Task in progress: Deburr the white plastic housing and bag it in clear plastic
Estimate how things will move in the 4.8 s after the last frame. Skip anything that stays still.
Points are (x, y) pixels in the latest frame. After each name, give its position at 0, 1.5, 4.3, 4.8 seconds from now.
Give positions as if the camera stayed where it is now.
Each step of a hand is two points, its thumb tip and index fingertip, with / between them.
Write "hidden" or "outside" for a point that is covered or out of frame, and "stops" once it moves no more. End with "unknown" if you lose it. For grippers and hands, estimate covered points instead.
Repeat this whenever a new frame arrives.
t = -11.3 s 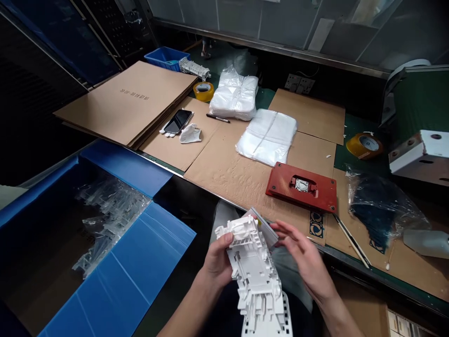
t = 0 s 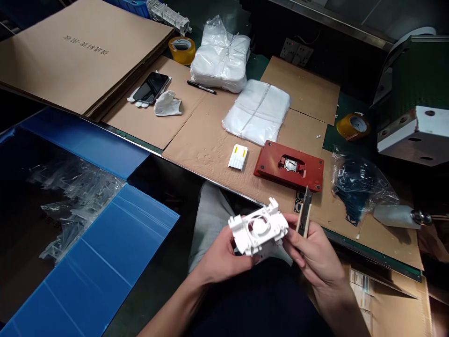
white plastic housing: (258, 229) (258, 247) hidden (234, 227)
cream utility knife: (304, 215) (288, 192) (303, 238) (298, 224)
left hand: (267, 259)/(268, 225) (233, 215)/(260, 214) unknown
right hand: (281, 226)/(272, 219) (267, 207)/(266, 201) (320, 253)/(294, 236) (300, 229)/(291, 217)

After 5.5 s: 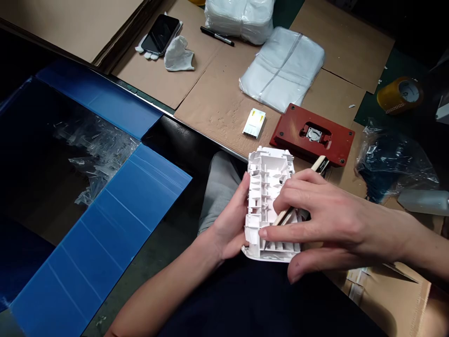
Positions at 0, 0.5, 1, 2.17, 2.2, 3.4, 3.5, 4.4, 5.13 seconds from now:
white plastic housing: (271, 203) (272, 206) (273, 207) (274, 210) (274, 209) (223, 166) (221, 165) (218, 164) (210, 160)
cream utility knife: (296, 197) (295, 200) (296, 199) (298, 200) (300, 199) (303, 208) (302, 210) (295, 212) (270, 223)
left hand: (253, 176)/(294, 183) (254, 179)/(294, 188) (256, 178)/(294, 190) (260, 181)/(299, 194) (258, 181)/(298, 193) (244, 170)/(224, 146) (245, 172)/(220, 145) (245, 169)/(214, 143) (238, 166)/(208, 143)
right hand: (293, 278)/(262, 241) (290, 277)/(265, 245) (291, 271)/(265, 239) (292, 281)/(272, 246) (293, 274)/(273, 242) (281, 209)/(288, 186) (277, 211)/(286, 186) (277, 210)/(281, 191) (259, 226)/(261, 209)

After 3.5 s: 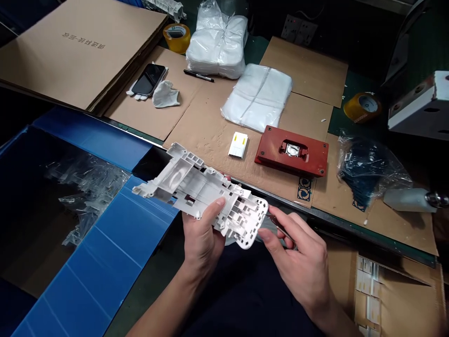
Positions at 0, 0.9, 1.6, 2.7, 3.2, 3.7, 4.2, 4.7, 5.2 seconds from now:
white plastic housing: (205, 195) (202, 195) (194, 192) hidden hidden hidden (240, 249) (252, 244) (246, 199)
cream utility knife: (284, 230) (278, 232) (257, 247) (327, 186) (334, 184) (297, 207) (318, 191) (319, 199) (304, 199)
left hand: (227, 200)/(203, 175) (226, 197)/(198, 174) (220, 194)/(192, 175) unknown
right hand: (262, 233)/(267, 207) (262, 232)/(264, 212) (246, 251)/(247, 233) (290, 232)/(277, 203) (287, 235)/(280, 207) (280, 219)/(278, 213) (301, 191)/(300, 198) (307, 195)/(306, 190) (294, 192)/(287, 192)

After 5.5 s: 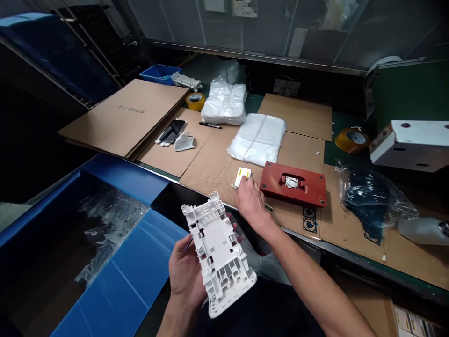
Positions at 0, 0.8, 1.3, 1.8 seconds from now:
white plastic housing: (218, 253) (220, 287) (243, 268) (262, 277)
metal block with yellow strips: (243, 177) (241, 182) (259, 266) (264, 261)
cream utility knife: (261, 203) (244, 175) (290, 271) (302, 261)
left hand: (197, 235)/(216, 220) (194, 246)/(227, 233) (229, 238)/(247, 234) (245, 241)/(268, 242)
right hand: (245, 192)/(244, 181) (238, 186)/(241, 180) (266, 265)/(264, 238) (271, 262)/(279, 246)

